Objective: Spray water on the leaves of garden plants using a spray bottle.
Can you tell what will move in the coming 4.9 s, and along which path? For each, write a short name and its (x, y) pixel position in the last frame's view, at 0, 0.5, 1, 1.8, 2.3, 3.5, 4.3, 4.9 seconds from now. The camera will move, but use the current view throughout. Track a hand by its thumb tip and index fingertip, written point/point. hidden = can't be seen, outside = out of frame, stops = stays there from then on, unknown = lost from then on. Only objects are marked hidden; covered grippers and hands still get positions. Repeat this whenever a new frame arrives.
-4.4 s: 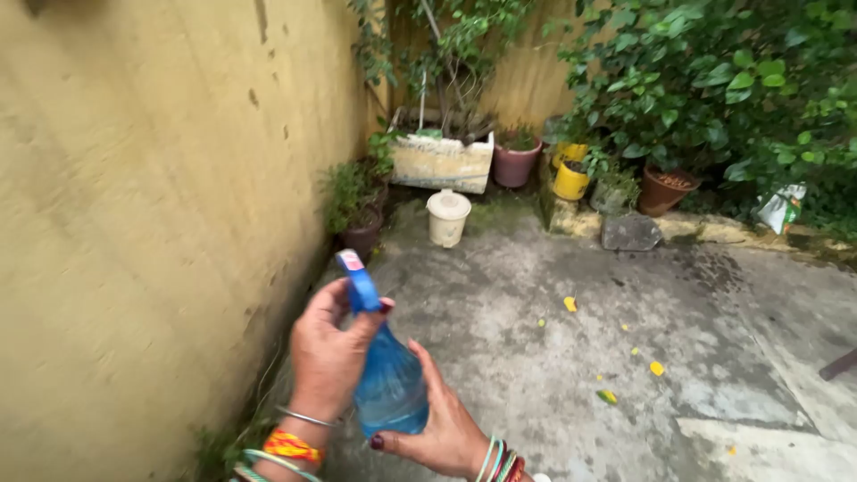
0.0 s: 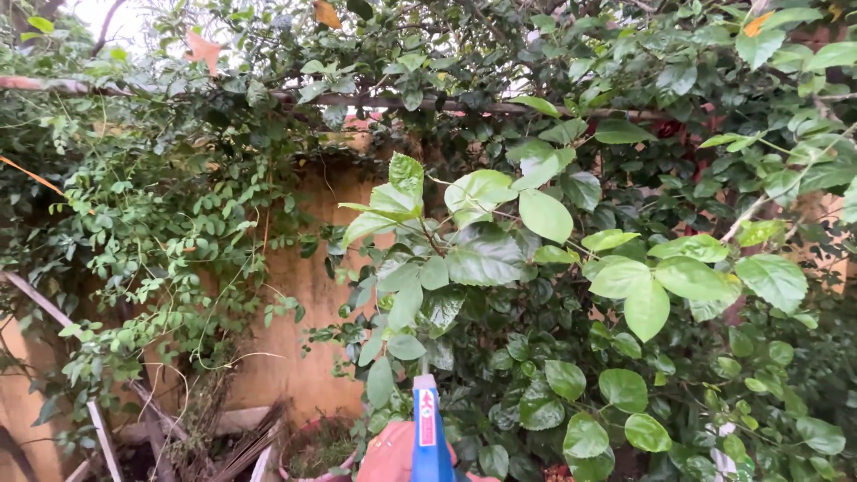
blue spray bottle: (430, 455) (419, 461) outside outside outside outside outside outside
left hand: (444, 461)/(442, 449) (476, 475)/(427, 442) outside outside outside outside outside outside

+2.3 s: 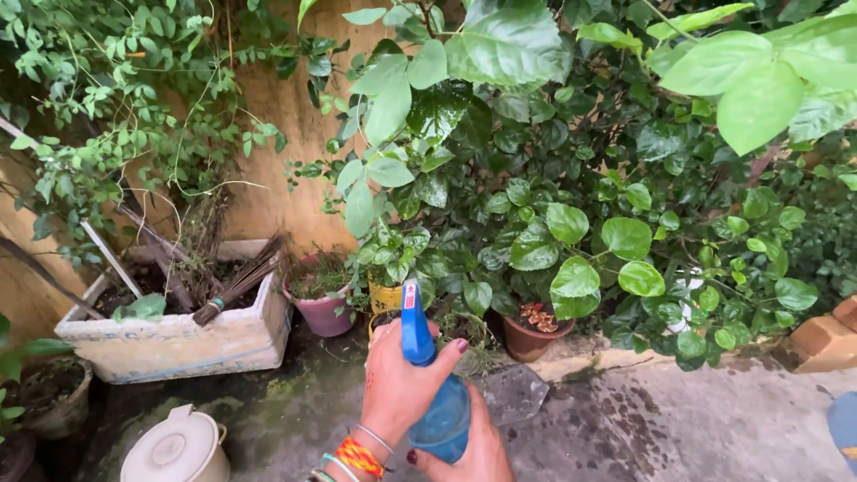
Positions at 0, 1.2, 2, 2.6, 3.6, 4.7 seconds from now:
blue spray bottle: (431, 386) (500, 375) (465, 321) (427, 315) (414, 333) (419, 336)
left hand: (462, 348)/(430, 338) (541, 346)/(508, 320) (426, 338)/(450, 332) (396, 334)/(425, 327) (425, 409)/(405, 355) (403, 362)/(418, 341)
right hand: (421, 453)/(465, 374) (465, 435)/(525, 376) (451, 364)/(494, 315) (390, 270)/(422, 251) (379, 300)/(408, 298) (388, 302)/(413, 290)

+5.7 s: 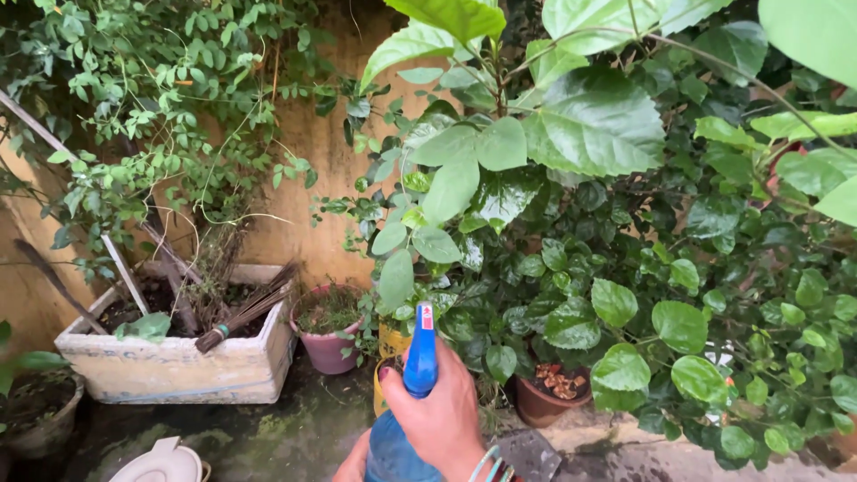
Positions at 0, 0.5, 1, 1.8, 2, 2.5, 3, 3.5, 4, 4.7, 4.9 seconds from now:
blue spray bottle: (408, 415) (395, 428) (392, 434) (399, 431) (403, 429) (415, 424) (428, 424) (446, 401) (473, 387) (491, 394) (497, 397)
right hand: (388, 372)/(413, 361) (375, 383)/(397, 371) (375, 392)/(396, 377) (387, 384)/(409, 373) (390, 383)/(416, 368) (403, 381)/(429, 362) (417, 379)/(442, 363) (437, 359)/(460, 339) (466, 340)/(486, 335) (487, 341)/(514, 328) (493, 346)/(514, 346)

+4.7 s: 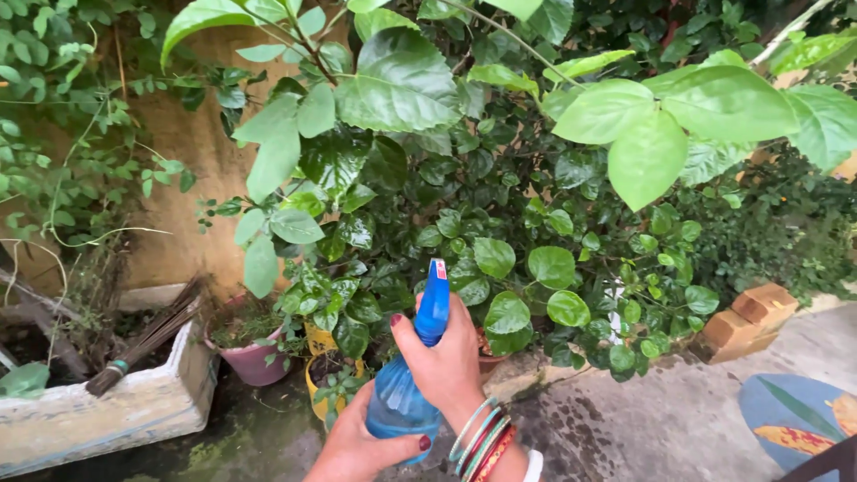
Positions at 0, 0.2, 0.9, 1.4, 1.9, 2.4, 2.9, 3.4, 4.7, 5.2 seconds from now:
blue spray bottle: (412, 368) (420, 369) (441, 372) (460, 410) (463, 461) outside outside (674, 476) (789, 293) (848, 238)
left hand: (420, 441)/(408, 374) (428, 441)/(409, 379) (455, 443)/(434, 381) outside/(453, 415) outside/(457, 462) outside outside outside/(623, 477) (767, 293)/(765, 292) outside/(839, 239)
right hand: (398, 318)/(425, 300) (407, 321)/(428, 318) (432, 318)/(456, 317) (446, 354)/(474, 349) (451, 404)/(477, 398) outside/(494, 479) outside (701, 443)/(709, 429) (806, 259)/(819, 259) (845, 214)/(848, 212)

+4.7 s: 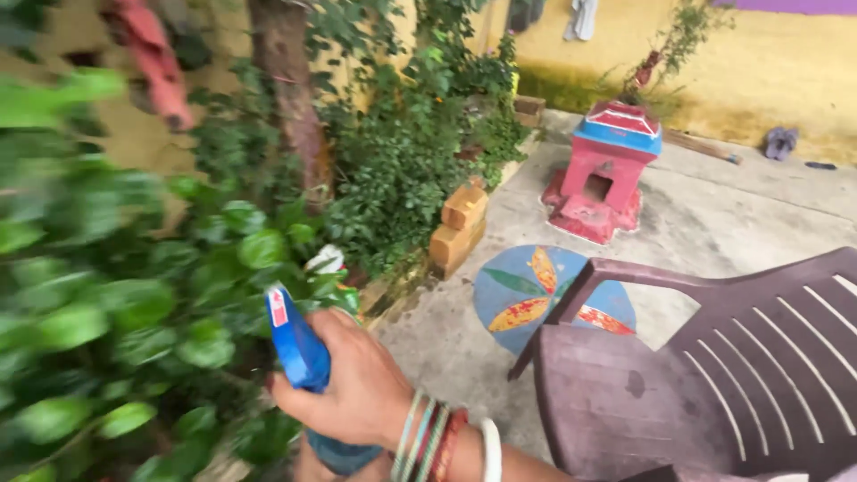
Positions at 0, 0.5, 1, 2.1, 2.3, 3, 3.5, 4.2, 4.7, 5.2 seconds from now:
blue spray bottle: (324, 395) (396, 239) (416, 171) (375, 141) (372, 147) (387, 188) (391, 171) (379, 193) (366, 203) (366, 193)
left hand: (319, 384)/(344, 349) (429, 272)/(404, 228) (436, 209)/(417, 194) (399, 155)/(377, 158) (397, 160)/(370, 163) (407, 193)/(365, 189) (408, 177)/(386, 164) (379, 185)/(370, 185) (371, 198)/(349, 189) (365, 183)/(344, 183)
right hand: (276, 382)/(314, 351) (371, 212)/(385, 198) (406, 138)/(418, 134) (357, 127)/(359, 126) (355, 135)/(355, 135) (373, 188)/(376, 189) (379, 168)/(373, 164) unknown

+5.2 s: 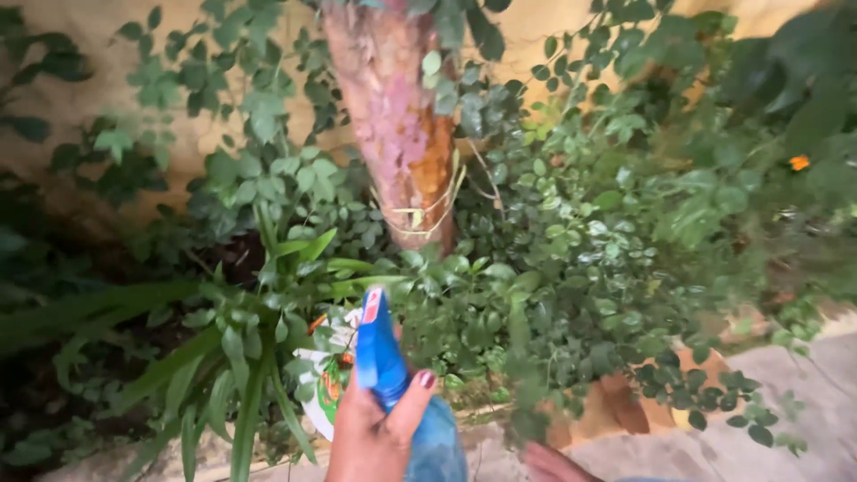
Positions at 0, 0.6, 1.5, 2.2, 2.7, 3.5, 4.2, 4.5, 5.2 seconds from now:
blue spray bottle: (408, 408) outside outside outside outside outside outside outside outside
left hand: (428, 379)/(394, 335) outside outside outside outside outside outside outside outside
right hand: (560, 468)/(533, 449) outside outside outside outside outside outside outside outside

